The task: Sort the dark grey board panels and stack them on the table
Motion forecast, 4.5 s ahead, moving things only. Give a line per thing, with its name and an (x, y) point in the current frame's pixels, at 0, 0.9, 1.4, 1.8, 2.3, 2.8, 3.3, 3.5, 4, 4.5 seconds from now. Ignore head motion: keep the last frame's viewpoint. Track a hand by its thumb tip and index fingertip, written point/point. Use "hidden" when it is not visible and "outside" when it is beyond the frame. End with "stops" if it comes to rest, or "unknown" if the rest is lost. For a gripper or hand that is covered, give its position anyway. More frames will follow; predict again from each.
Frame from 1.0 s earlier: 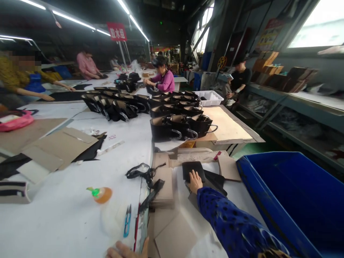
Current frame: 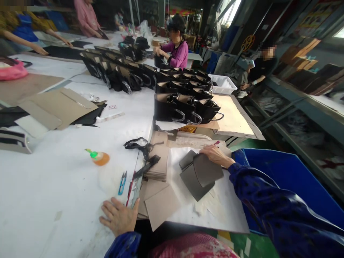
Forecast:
dark grey board panel: (196, 184) (189, 184) (209, 204) (209, 202) (196, 196) (194, 199) stops
dark grey board panel: (207, 169) (201, 170) (201, 170) (201, 170) (201, 170) (198, 169) (201, 170) (197, 171) (193, 172) (198, 176)
right hand: (206, 153)/(199, 153) (197, 179)/(203, 171) (215, 205)/(214, 206) (212, 199)/(213, 198) (204, 187)/(205, 184) (205, 170)/(208, 167) (205, 173)/(206, 168) (202, 173)/(204, 167) (194, 171)/(191, 163) (206, 167)/(204, 163)

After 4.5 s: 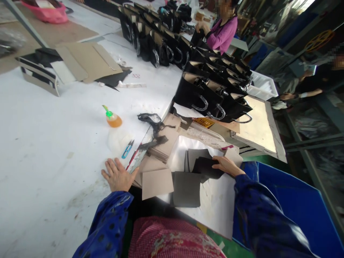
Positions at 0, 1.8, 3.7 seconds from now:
dark grey board panel: (187, 189) (187, 189) (187, 200)
dark grey board panel: (207, 168) (201, 175) (175, 203)
small stack of dark grey panels: (196, 158) (201, 168) (187, 192)
right hand: (211, 164)/(211, 161) (209, 171)/(210, 166) (190, 184)/(192, 182)

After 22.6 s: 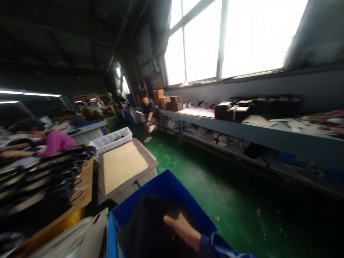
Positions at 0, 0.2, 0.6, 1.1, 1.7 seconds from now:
flat dark grey board panel: hidden (135, 253) outside outside outside
curved dark grey board panel: hidden (158, 232) (161, 220) (141, 199) outside

